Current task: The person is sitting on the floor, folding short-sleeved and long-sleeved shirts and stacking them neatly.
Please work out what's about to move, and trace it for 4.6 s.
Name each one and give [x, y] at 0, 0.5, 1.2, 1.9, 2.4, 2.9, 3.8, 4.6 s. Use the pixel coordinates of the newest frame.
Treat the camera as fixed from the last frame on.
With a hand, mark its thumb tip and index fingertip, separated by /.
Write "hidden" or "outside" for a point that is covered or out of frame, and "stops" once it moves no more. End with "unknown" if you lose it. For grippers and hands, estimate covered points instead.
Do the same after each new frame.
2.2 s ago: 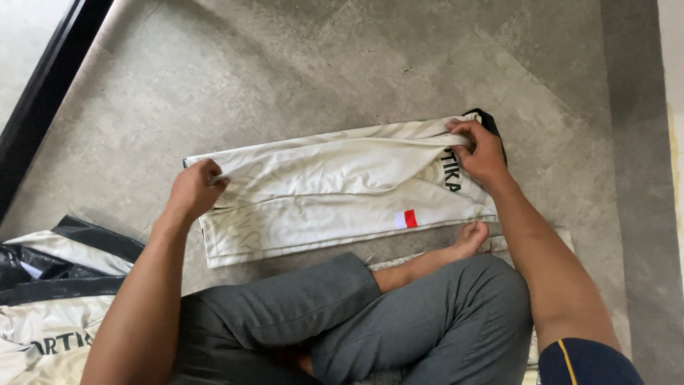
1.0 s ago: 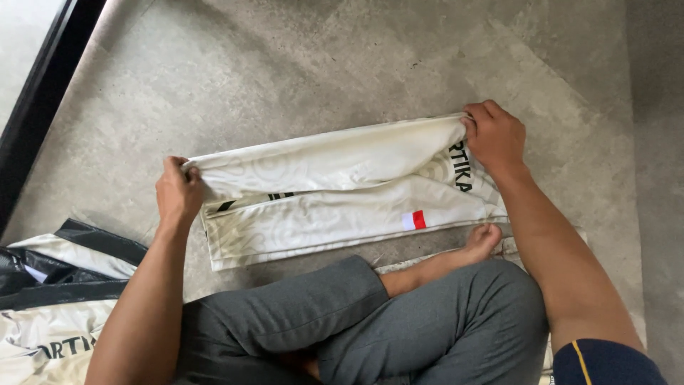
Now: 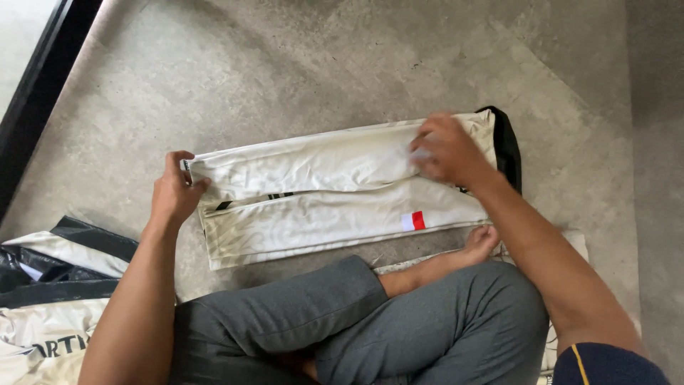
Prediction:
cream polo shirt with black collar: [351, 189] [352, 190] [353, 191] [356, 192] [389, 185] [393, 186] [386, 174] [393, 179]
left hand: [207, 183]/[189, 160] [213, 186]/[214, 178] [206, 188]/[207, 177] [210, 194]/[203, 182] [244, 203]/[243, 185] [239, 186]/[244, 180] [255, 181]/[240, 167] [269, 189]/[250, 164]
right hand: [408, 160]/[414, 149] [379, 184]/[386, 183] [397, 165]/[400, 138] [425, 150]/[440, 113] [458, 141]/[466, 104] [476, 129]/[505, 95] [266, 234]/[278, 210] [265, 218]/[275, 189]

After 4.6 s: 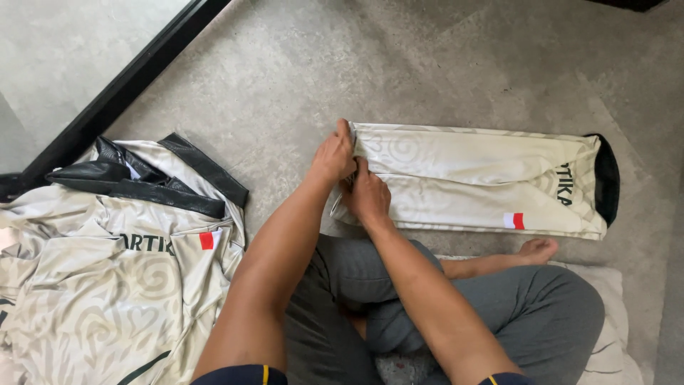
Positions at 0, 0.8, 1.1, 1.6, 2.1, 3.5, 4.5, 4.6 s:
cream polo shirt with black collar: [476, 180] [487, 179] [489, 181] [489, 180] [496, 182] [487, 177] [494, 185] [491, 186]
left hand: [351, 161]/[342, 133] [370, 154]/[366, 132] [365, 144]/[372, 123] [367, 140]/[360, 121] [375, 155]/[374, 131] [363, 156]/[367, 145] [363, 156]/[369, 156] [359, 157]/[361, 156]
right hand: [344, 184]/[358, 161] [364, 168]/[370, 171] [367, 172]/[373, 172] [376, 175]/[383, 169] [382, 176]/[387, 169] [360, 217]/[368, 200] [380, 214]/[371, 191] [374, 211]/[369, 201]

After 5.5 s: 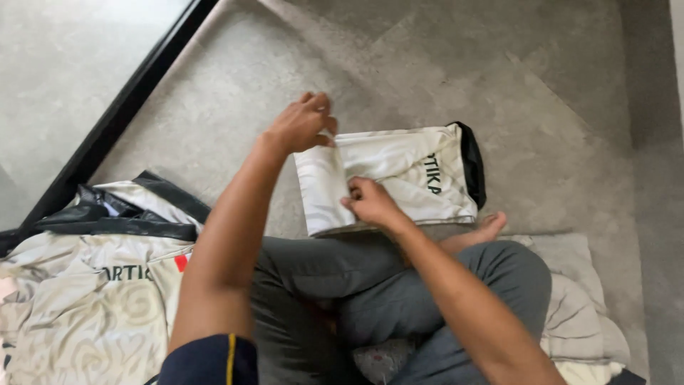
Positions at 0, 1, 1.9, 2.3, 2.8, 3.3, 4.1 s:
cream polo shirt with black collar: [387, 179] [428, 182] [414, 180] [416, 177] [407, 175] [407, 171] [413, 166]
left hand: [331, 148]/[327, 125] [478, 160]/[479, 139] [466, 151]/[467, 139] [459, 145]/[454, 133] [427, 124]/[418, 111] [428, 119]/[419, 110] [467, 212]/[481, 176]
right hand: [342, 203]/[346, 192] [472, 212]/[471, 209] [455, 211]/[457, 212] [464, 220]/[465, 221] [480, 196]/[477, 194] [481, 197]/[479, 197] [475, 196]/[478, 196]

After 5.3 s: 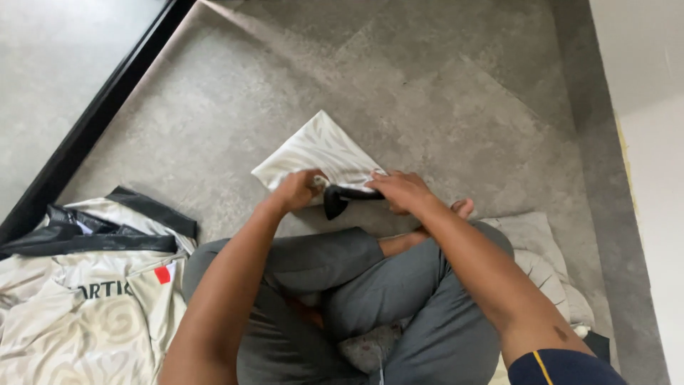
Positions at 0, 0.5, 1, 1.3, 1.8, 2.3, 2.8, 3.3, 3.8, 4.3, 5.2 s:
cream polo shirt with black collar: [323, 163] [320, 162] [343, 165] [363, 188] [351, 174] stops
left hand: [322, 190]/[327, 180] [301, 164]/[301, 159] [295, 154]/[299, 151] [302, 157]/[309, 158] [308, 162]/[286, 147] [301, 146]/[296, 149] [303, 141]/[298, 143] [303, 138]/[301, 140] [309, 139]/[303, 140] [306, 140]/[304, 142] [336, 156]/[330, 130]
right hand: [392, 206]/[369, 184] [388, 189]/[373, 168] [394, 155]/[397, 155] [417, 157]/[413, 156] [398, 151]/[412, 138] [396, 149]/[397, 144] [392, 145]/[395, 138] [398, 144]/[393, 133] [400, 149]/[398, 146] [400, 148]/[394, 140] [395, 147]/[392, 129]

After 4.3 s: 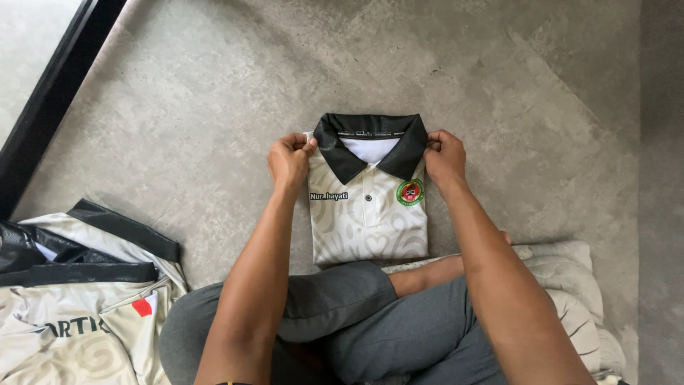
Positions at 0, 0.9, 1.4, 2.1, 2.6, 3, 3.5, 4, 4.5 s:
left hand: [313, 143]/[310, 144] [351, 166]/[346, 134] [352, 169]/[348, 137] [352, 171]/[349, 137] [352, 171]/[349, 137] [350, 169]/[349, 137] [349, 171]/[348, 139] [349, 169]/[348, 137] [346, 161]/[340, 129]
right hand: [428, 153]/[422, 142] [424, 154]/[421, 131] [427, 143]/[426, 142] [439, 134]/[441, 132] [430, 144]/[434, 140] [430, 153]/[437, 149] [429, 172]/[433, 170] [423, 159]/[428, 159] [441, 144]/[447, 135]

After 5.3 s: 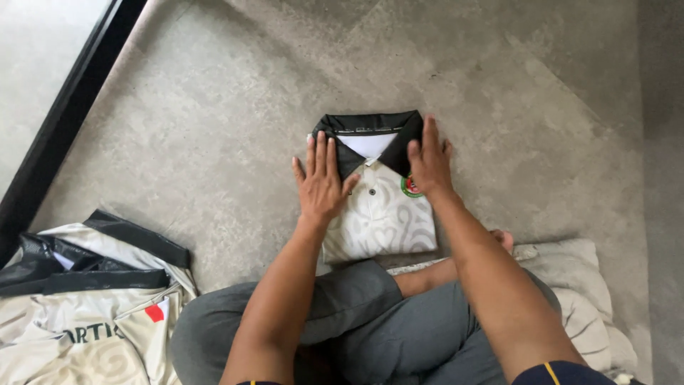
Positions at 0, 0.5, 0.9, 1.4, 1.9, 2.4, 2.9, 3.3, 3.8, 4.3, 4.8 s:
cream polo shirt with black collar: [373, 189] [366, 187] [364, 184] [366, 182] [362, 183] [364, 177] [399, 169] [538, 231] outside outside outside
left hand: [361, 175]/[331, 141] [323, 150]/[303, 156] [318, 143]/[302, 147] [315, 144]/[301, 143] [328, 139]/[316, 140] [305, 131]/[308, 125] [324, 133]/[340, 131] [468, 191]/[476, 194] outside outside outside
right hand: [412, 143]/[426, 117] [400, 141]/[414, 137] [411, 131]/[413, 123] [419, 129]/[432, 107] [398, 132]/[404, 129] [411, 116]/[424, 107] [488, 131]/[458, 130] [641, 218]/[627, 214] outside outside outside

